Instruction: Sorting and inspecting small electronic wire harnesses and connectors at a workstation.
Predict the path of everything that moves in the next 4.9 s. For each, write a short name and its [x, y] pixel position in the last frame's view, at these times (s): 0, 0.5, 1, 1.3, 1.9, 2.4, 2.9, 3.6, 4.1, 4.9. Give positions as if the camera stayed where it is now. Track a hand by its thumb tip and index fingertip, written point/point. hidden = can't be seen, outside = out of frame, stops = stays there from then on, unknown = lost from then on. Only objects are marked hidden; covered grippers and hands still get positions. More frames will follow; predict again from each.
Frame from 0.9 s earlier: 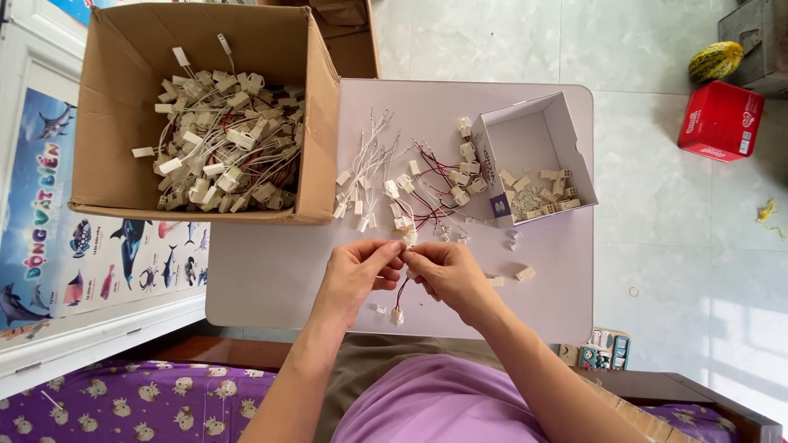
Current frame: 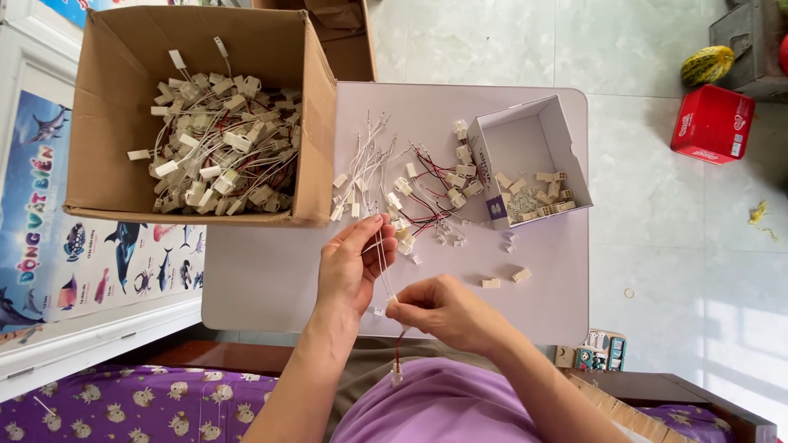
wire harness with white and red-black leads: [393, 308] [435, 265] [440, 264] [445, 266] [442, 268] [439, 272] [435, 266] [417, 302] [423, 285] [428, 277]
left hand: [377, 220]/[387, 220] [438, 267]/[444, 282] [428, 276]/[427, 289] [440, 283]/[436, 300] [436, 277]/[439, 292] [430, 275]/[435, 290] [422, 267]/[432, 279] [397, 276]/[399, 275] [433, 283]/[432, 266] [442, 277]/[425, 230]
right hand: [395, 305]/[397, 313] [450, 243]/[439, 250] [468, 237]/[463, 239] [479, 234]/[465, 238] [458, 248]/[446, 252] [450, 255]/[438, 257] [451, 251]/[440, 253] [436, 273]/[429, 278] [452, 256]/[449, 261] [456, 255]/[455, 262]

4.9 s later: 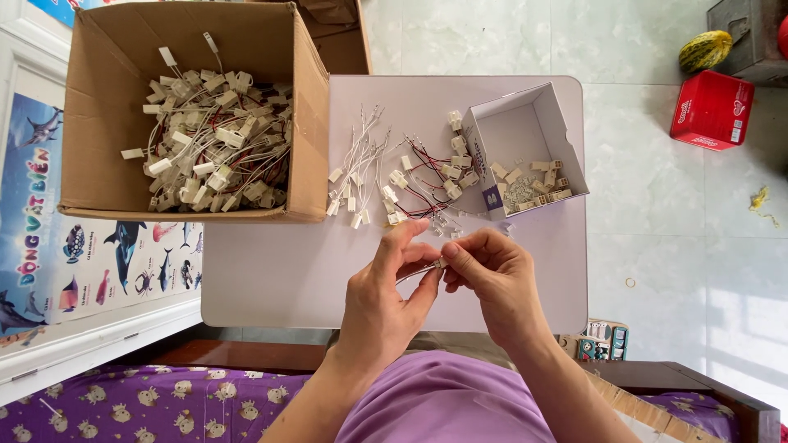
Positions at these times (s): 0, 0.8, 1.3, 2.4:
wire harness with white and red-black leads: [425, 269] [249, 128] hidden hidden
red-black wire lead with white connector: [410, 225] [410, 225] [414, 223] [421, 242]
small white connector housing: hidden [491, 272] hidden [440, 279]
left hand: [439, 269]/[421, 222] [263, 151]/[251, 134] [413, 235]/[403, 229] [426, 267]/[436, 258]
right hand: [453, 247]/[452, 254] [518, 253]/[518, 248] [485, 274]/[489, 268] [445, 271]/[440, 273]

